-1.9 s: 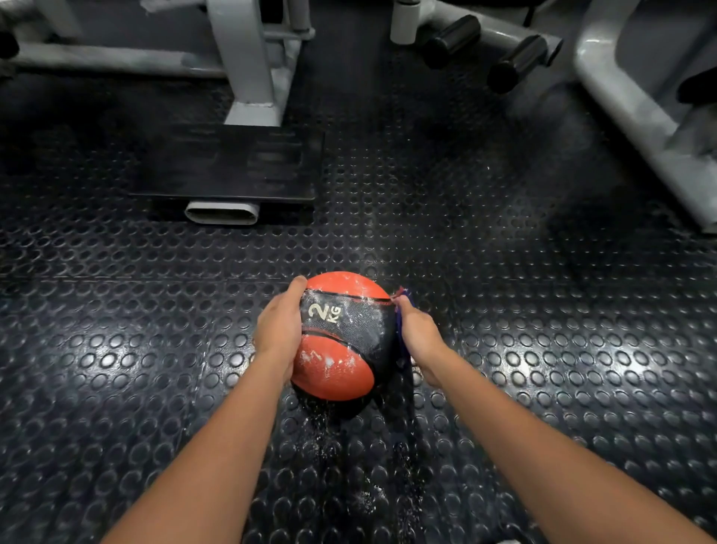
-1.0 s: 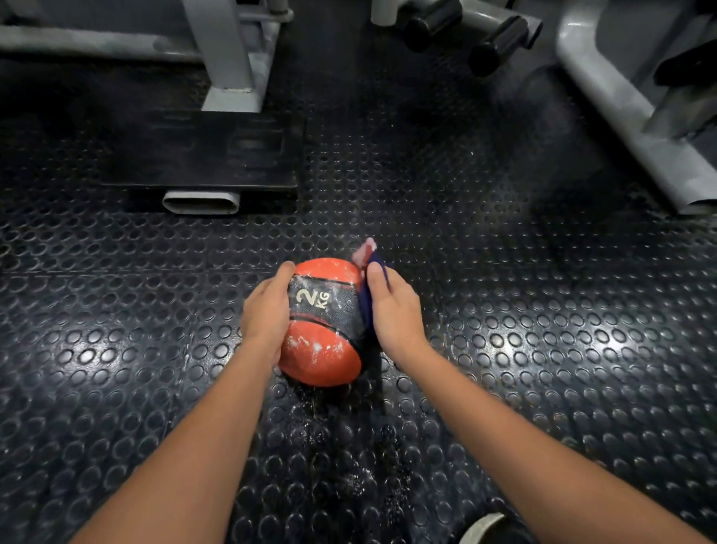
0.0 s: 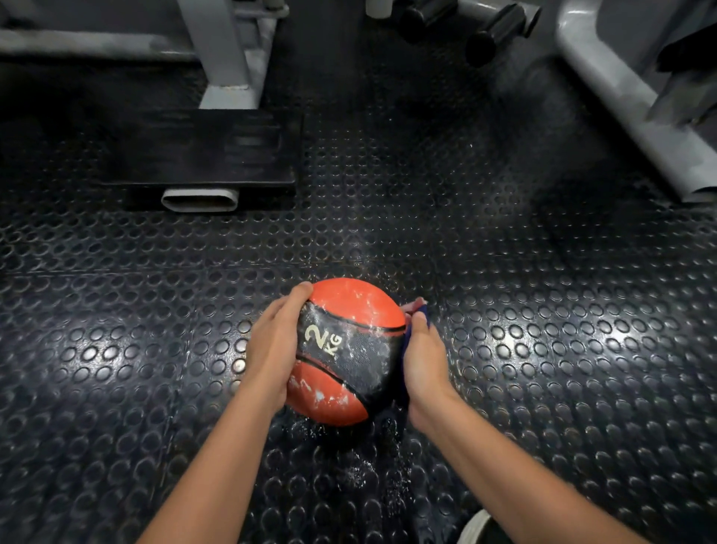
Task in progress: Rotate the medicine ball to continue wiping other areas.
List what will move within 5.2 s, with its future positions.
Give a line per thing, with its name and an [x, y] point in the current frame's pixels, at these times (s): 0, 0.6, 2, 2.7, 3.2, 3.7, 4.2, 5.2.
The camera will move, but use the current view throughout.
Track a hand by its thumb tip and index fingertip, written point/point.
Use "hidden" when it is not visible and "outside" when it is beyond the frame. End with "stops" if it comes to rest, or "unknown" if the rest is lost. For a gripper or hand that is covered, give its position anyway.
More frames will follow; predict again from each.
orange and black medicine ball: [344, 351] [356, 380] [346, 362] [337, 362] [346, 362] [338, 364] [335, 369] [348, 374]
blue and pink cleaning cloth: [413, 320] [413, 331] [396, 293] [365, 290] [386, 306] [361, 299] [356, 300] [387, 311]
left hand: [312, 280]/[315, 295] [311, 319]/[334, 339] [253, 360]/[290, 346] [252, 347]/[283, 351] [266, 343]/[295, 349] [266, 345]/[293, 349] [266, 337]/[291, 338] [284, 338]/[292, 321]
right hand: [422, 311]/[397, 315] [422, 323]/[399, 319] [397, 293]/[376, 306] [370, 293]/[350, 306] [378, 287]/[362, 310] [366, 287]/[356, 312] [361, 292]/[354, 324] [389, 305]/[374, 331]

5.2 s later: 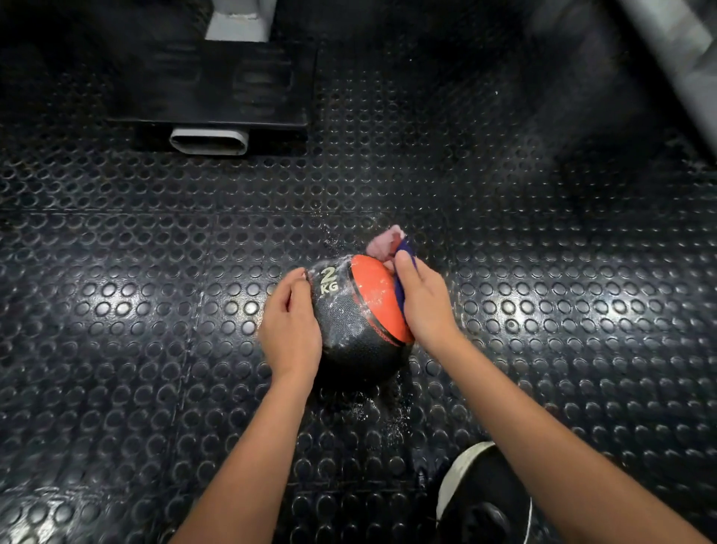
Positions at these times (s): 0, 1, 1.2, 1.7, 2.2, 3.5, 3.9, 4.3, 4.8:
orange and black medicine ball: [356, 317] [359, 324] [366, 322] [371, 322] [373, 324] [362, 300] [359, 298] [352, 292] [371, 291]
blue and pink cleaning cloth: [397, 259] [391, 261] [419, 296] [415, 285] [425, 298] [424, 266] [402, 275] [384, 255] [442, 281]
left hand: [295, 280]/[303, 265] [311, 274]/[319, 260] [324, 272]/[332, 256] [329, 268]/[338, 255] [335, 264]/[344, 253] [311, 249]/[330, 259] [309, 252]/[333, 264] [304, 254]/[324, 274] [301, 291]/[311, 295]
right hand: [399, 253]/[383, 278] [391, 252]/[375, 275] [405, 265]/[391, 293] [401, 257]/[388, 287] [412, 272]/[397, 298] [431, 260]/[413, 253] [401, 276]/[393, 250] [391, 252]/[377, 238] [447, 270]/[419, 277]

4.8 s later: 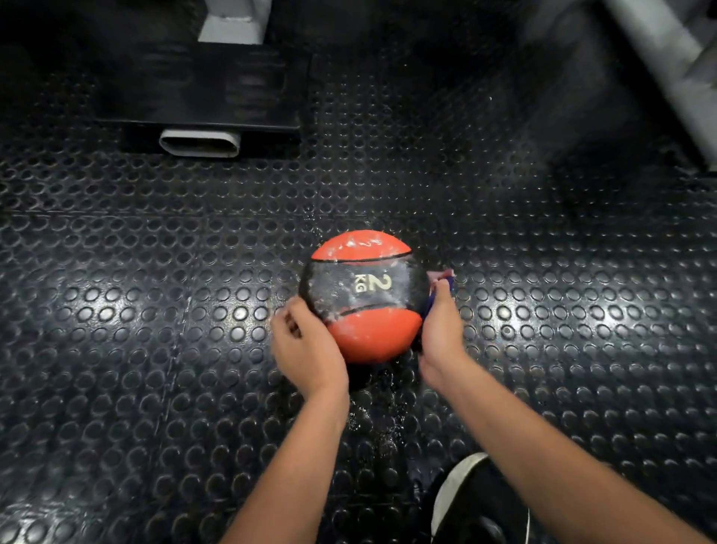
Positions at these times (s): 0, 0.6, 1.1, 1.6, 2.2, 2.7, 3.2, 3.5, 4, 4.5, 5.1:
orange and black medicine ball: [364, 296] [361, 302] [368, 306] [365, 308] [350, 311] [340, 309] [362, 311] [357, 312] [351, 312] [356, 315] [349, 310]
blue and pink cleaning cloth: [437, 286] [415, 256] [424, 271] [422, 291] [413, 287] [382, 264] [414, 264] [391, 265] [383, 261] [394, 265] [403, 265]
left hand: [290, 296]/[302, 300] [287, 279]/[296, 258] [304, 262]/[317, 245] [308, 252]/[325, 237] [276, 282]/[283, 279] [268, 279]/[274, 265] [311, 266]/[317, 248] [303, 263]/[315, 247] [303, 254]/[324, 242] [314, 254]/[335, 243] [284, 278]/[287, 262]
right hand: [442, 274]/[413, 282] [410, 258]/[388, 268] [419, 256]/[394, 272] [419, 263]/[396, 273] [420, 267]/[393, 270] [386, 265]/[369, 262] [418, 265]/[394, 270] [398, 264]/[375, 256] [386, 254]/[364, 256] [400, 263]/[379, 268] [411, 258]/[386, 271]

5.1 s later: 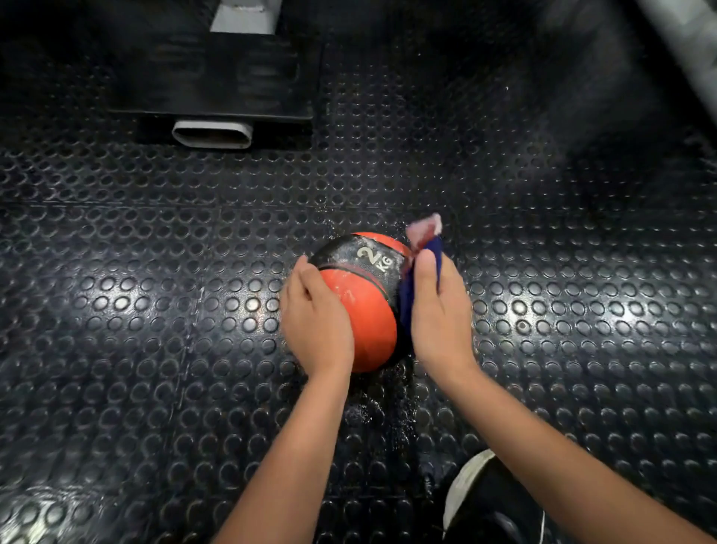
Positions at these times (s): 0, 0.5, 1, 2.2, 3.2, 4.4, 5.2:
orange and black medicine ball: [363, 302] [367, 302] [363, 304] [369, 299] [367, 298] [378, 298] [376, 298]
blue and pink cleaning cloth: [419, 256] [408, 246] [402, 254] [436, 261] [416, 251] [435, 276] [419, 257]
left hand: [298, 269]/[300, 253] [310, 259]/[320, 239] [308, 256]/[321, 238] [279, 244]/[302, 260] [310, 248]/[325, 235] [320, 246]/[333, 233] [320, 244]/[333, 232]
right hand: [428, 249]/[402, 261] [422, 237]/[397, 254] [411, 253]/[390, 254] [447, 239]/[436, 265] [426, 248]/[403, 254] [429, 260]/[420, 283] [430, 249]/[414, 242]

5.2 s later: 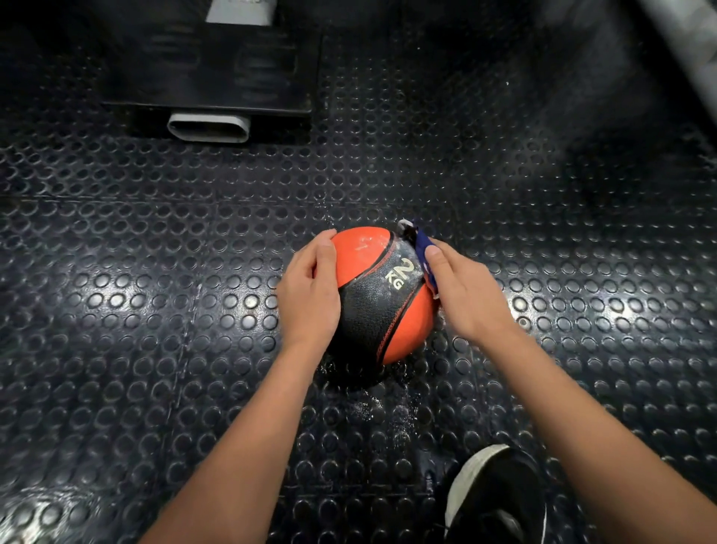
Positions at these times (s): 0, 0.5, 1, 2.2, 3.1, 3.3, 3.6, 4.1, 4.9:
orange and black medicine ball: [378, 295] [375, 297] [371, 296] [377, 297] [357, 305] [360, 314] [358, 314] [361, 306] [358, 303]
blue and pink cleaning cloth: [421, 254] [414, 261] [400, 270] [429, 252] [427, 320] [413, 381] [438, 303] [410, 251] [424, 294]
left hand: [321, 240]/[334, 227] [322, 241]/[336, 229] [324, 239]/[337, 230] [326, 240]/[339, 227] [286, 278]/[319, 289] [301, 241]/[316, 272] [325, 239]/[320, 245] [323, 234]/[338, 242] [318, 230]/[335, 231]
right hand: [433, 245]/[416, 238] [423, 244]/[408, 228] [417, 255]/[405, 236] [431, 245]/[407, 265] [438, 296]/[417, 297] [429, 346]/[407, 354] [463, 276]/[433, 274] [417, 246]/[388, 262] [427, 268]/[395, 280]

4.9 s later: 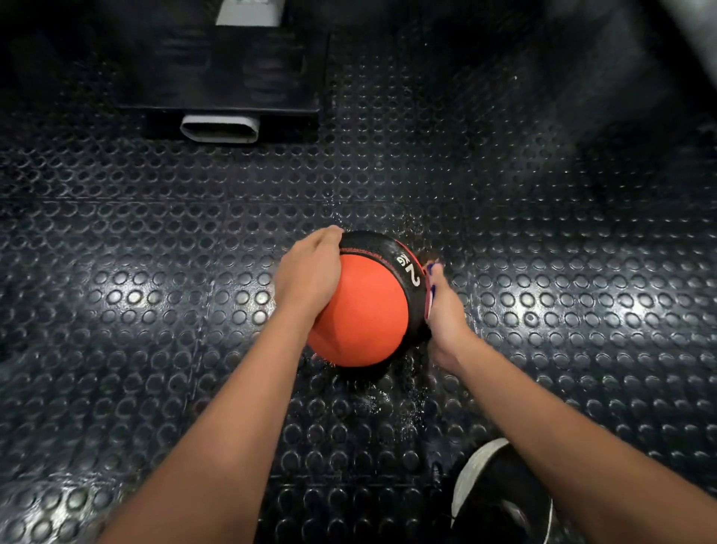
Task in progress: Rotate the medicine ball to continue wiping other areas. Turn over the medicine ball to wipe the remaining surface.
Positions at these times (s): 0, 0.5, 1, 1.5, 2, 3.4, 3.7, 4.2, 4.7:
orange and black medicine ball: [365, 298] [356, 307] [370, 315] [373, 301] [369, 304] [382, 312] [380, 318] [368, 312] [363, 310]
blue and pink cleaning cloth: [430, 289] [418, 268] [434, 328] [431, 274] [422, 286] [449, 287] [444, 289] [427, 286] [410, 283]
left hand: [326, 227]/[343, 228] [292, 275]/[294, 265] [332, 256]/[319, 247] [345, 222]/[344, 232] [336, 233]/[338, 231] [339, 235]/[346, 266] [344, 261]/[337, 251] [330, 252]/[340, 251] [331, 249]/[340, 246]
right hand: [434, 264]/[401, 276] [427, 267]/[394, 276] [449, 301]/[429, 297] [433, 263]/[404, 270] [435, 267]/[407, 277] [450, 269]/[426, 273] [453, 282]/[432, 275] [439, 273]/[412, 277] [423, 260]/[402, 262]

